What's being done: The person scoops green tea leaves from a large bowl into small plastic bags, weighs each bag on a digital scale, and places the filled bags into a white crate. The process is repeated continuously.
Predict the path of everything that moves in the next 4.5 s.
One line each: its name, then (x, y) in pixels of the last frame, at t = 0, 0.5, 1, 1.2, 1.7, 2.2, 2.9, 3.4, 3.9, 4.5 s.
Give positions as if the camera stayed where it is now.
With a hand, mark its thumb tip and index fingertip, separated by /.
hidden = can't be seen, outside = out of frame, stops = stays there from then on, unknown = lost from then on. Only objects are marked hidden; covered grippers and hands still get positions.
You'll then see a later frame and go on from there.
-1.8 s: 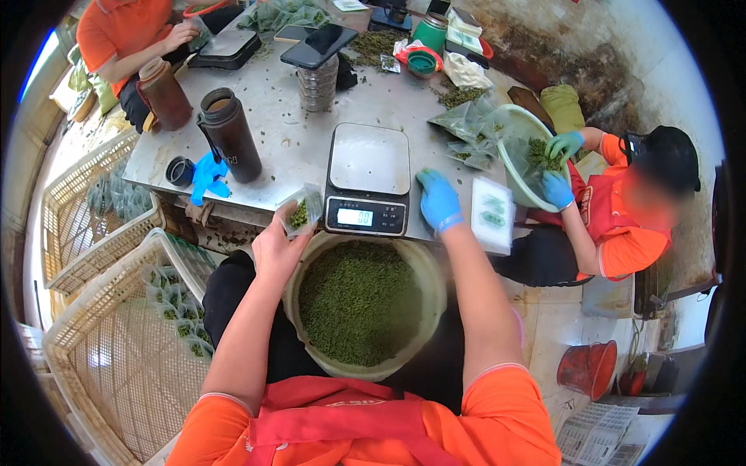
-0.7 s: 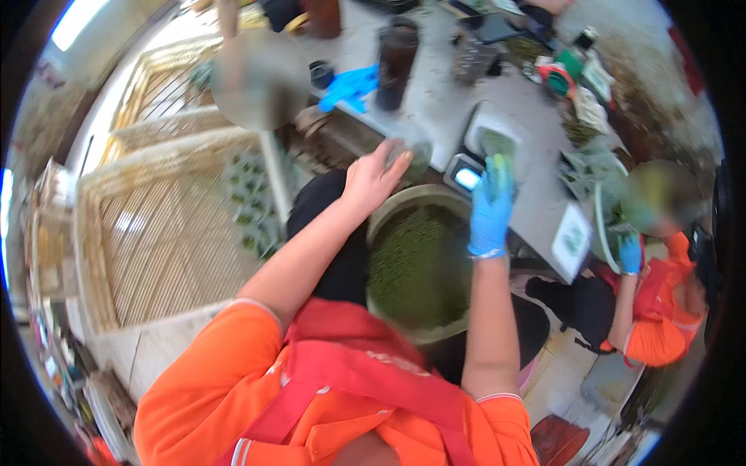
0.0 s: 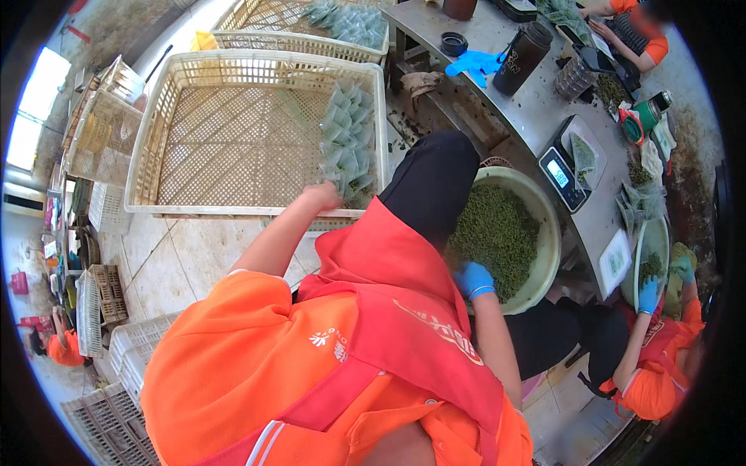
small clear plastic bag of tea leaves: (346, 190) (333, 183) (337, 184) (334, 170) stops
left hand: (341, 201)/(327, 188) (318, 184)/(323, 177) (323, 190)/(327, 183) (310, 173)/(313, 165) (483, 185)/(495, 177) (504, 229)/(504, 227) (504, 227)/(507, 218) (507, 220)/(508, 214) (513, 217)/(520, 209) (501, 226)/(501, 220)
right hand: (453, 275)/(460, 269) (464, 267)/(469, 262) (487, 261)/(489, 253) (532, 233)/(546, 216) (557, 198)/(566, 193) (516, 226)/(520, 222) (562, 190)/(574, 173) (562, 206)/(572, 188) (540, 218)/(547, 213) (524, 230)/(526, 228)

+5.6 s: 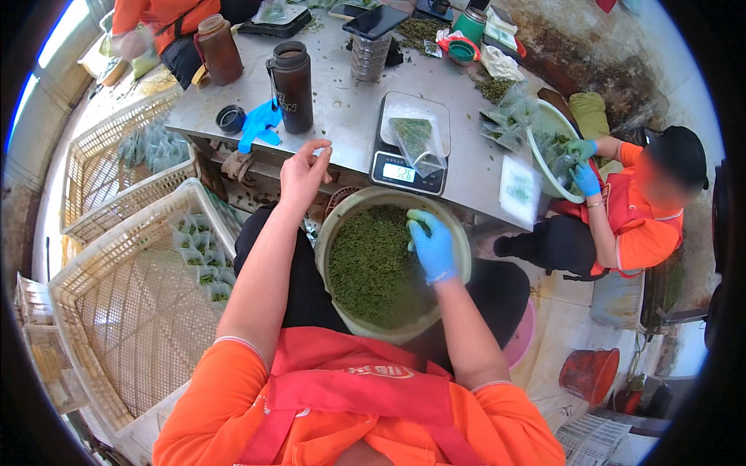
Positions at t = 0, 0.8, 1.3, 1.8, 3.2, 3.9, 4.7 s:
small clear plastic bag of tea leaves: (414, 139) (369, 161) (365, 162) (347, 159) (357, 161) (152, 264) (183, 234)
small clear plastic bag of tea leaves: hidden hidden hidden hidden (482, 104) (416, 132) (416, 132)
left hand: (330, 153)/(327, 146) (355, 183)/(350, 158) (358, 181)/(351, 155) (354, 171)/(337, 158) (366, 171)/(340, 150) (152, 266)/(153, 264) (171, 235)/(158, 237)
right hand: (414, 221)/(411, 209) (367, 178)/(360, 165) (366, 187)/(356, 172) (495, 139)/(495, 122) (489, 110)/(486, 101) (421, 235)/(413, 223) (389, 307)/(404, 302)

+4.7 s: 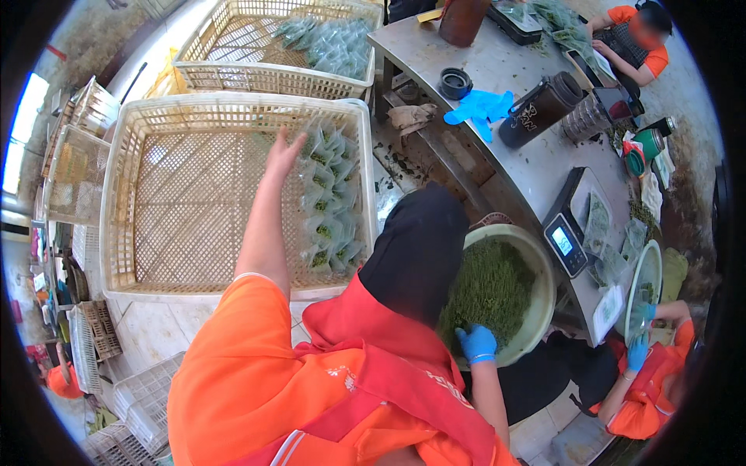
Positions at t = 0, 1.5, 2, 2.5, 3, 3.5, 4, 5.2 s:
left hand: (301, 136)/(283, 128) (505, 277)/(506, 267) (521, 285)/(533, 269) (512, 289)/(517, 278) (520, 285)/(529, 275) (518, 282)/(518, 275) (519, 282)/(521, 275) (544, 263)/(546, 256)
right hand: (455, 330)/(467, 333) (569, 244)/(581, 227) (523, 282)/(528, 279) (566, 249)/(579, 235) (521, 281)/(520, 279) (578, 243)/(591, 234) (576, 254)/(580, 253) (537, 287)/(539, 281)

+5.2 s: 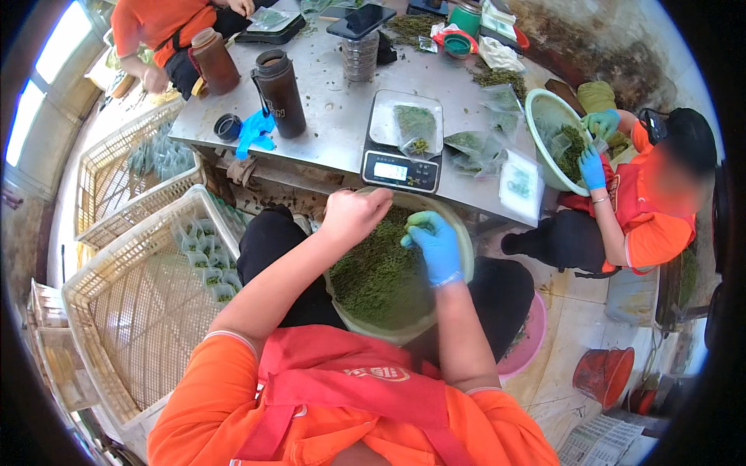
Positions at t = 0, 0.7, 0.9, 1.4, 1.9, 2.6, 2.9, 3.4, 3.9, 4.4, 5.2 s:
small clear plastic bag of tea leaves: (416, 128) (416, 128) (416, 128) (360, 145) (357, 161) (341, 157) (313, 161) (163, 260) (192, 254) hidden hidden
small clear plastic bag of tea leaves: (472, 146) (472, 146) (472, 146) (472, 146) (472, 146) (472, 139) (422, 110) (402, 128) stops
left hand: (389, 203)/(387, 196) (371, 204)/(370, 192) (355, 187)/(354, 179) (344, 166)/(334, 143) (353, 184)/(343, 152) (350, 169)/(332, 152) (308, 163)/(302, 156) (173, 259)/(164, 264) (180, 251)/(167, 251) (373, 272)/(383, 248) (375, 240)/(376, 219)
right hand: (410, 226)/(411, 220) (399, 224)/(402, 215) (418, 180)/(422, 162) (366, 172)/(366, 159) (355, 188)/(348, 169) (478, 133)/(476, 124) (420, 135)/(433, 104) (407, 229)/(402, 212) (378, 312)/(389, 303) (389, 269)/(390, 265) (407, 194)/(412, 180)

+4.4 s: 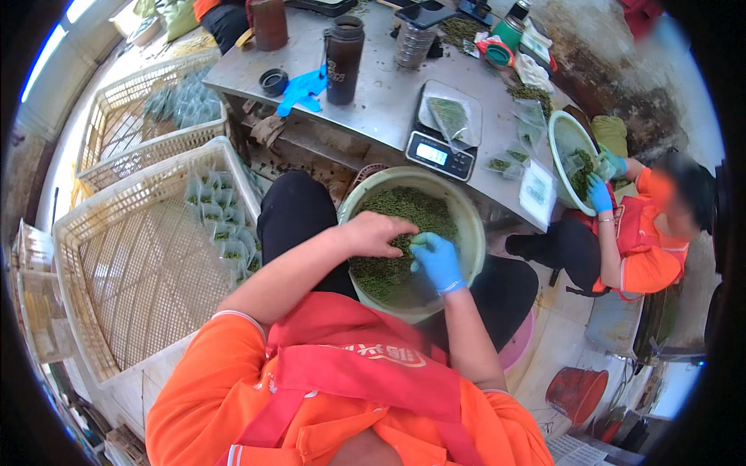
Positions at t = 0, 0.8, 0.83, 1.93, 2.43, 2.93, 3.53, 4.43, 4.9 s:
small clear plastic bag of tea leaves: (449, 118) (449, 118) (449, 118) (449, 118) (449, 118) (449, 118) (449, 118) (422, 118) (396, 134)
left hand: (398, 247)/(411, 226) (404, 216)/(409, 197) (406, 215)/(409, 194) (406, 221)/(409, 206) (408, 214)/(409, 210) (406, 212)/(404, 209) (429, 197)/(440, 160) (388, 141)/(379, 114) (380, 154)/(386, 126)
right hand: (411, 248)/(411, 244) (440, 179)/(447, 167) (436, 187)/(443, 176) (449, 165)/(454, 151) (419, 212)/(423, 205) (454, 183)/(449, 177) (441, 224)/(438, 216) (420, 146)/(415, 130) (389, 162)/(386, 153)

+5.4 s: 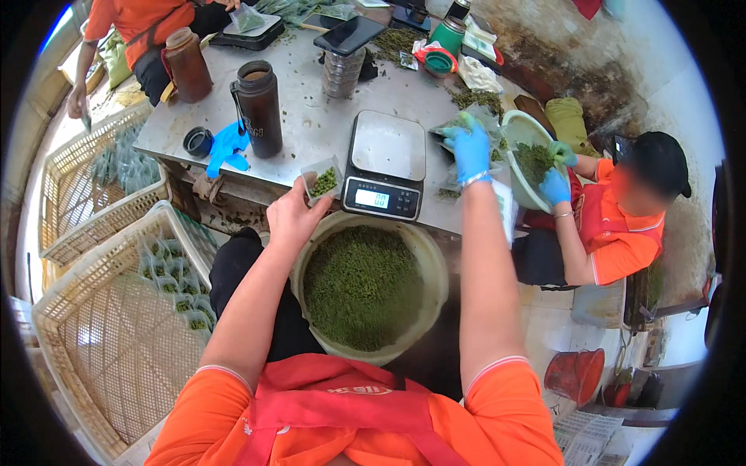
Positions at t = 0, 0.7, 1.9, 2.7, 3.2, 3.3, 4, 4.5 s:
small clear plastic bag of tea leaves: (322, 182) (300, 192) hidden hidden hidden hidden hidden hidden
small clear plastic bag of tea leaves: (457, 130) (403, 153) (414, 145) (404, 154) (404, 162) stops
left hand: (329, 197)/(311, 178) (299, 190)/(286, 178) (161, 266)/(157, 261) (315, 230)/(311, 215) (354, 264)/(357, 234) (359, 270)/(362, 241) (348, 255)/(350, 237) (353, 266)/(355, 255)
right hand: (451, 127)/(453, 115) (402, 181)/(400, 163) (353, 332)/(353, 325) (396, 200)/(403, 168) (372, 250)/(374, 240) (370, 254)/(372, 244) (390, 227)/(393, 220) (370, 261)/(370, 256)

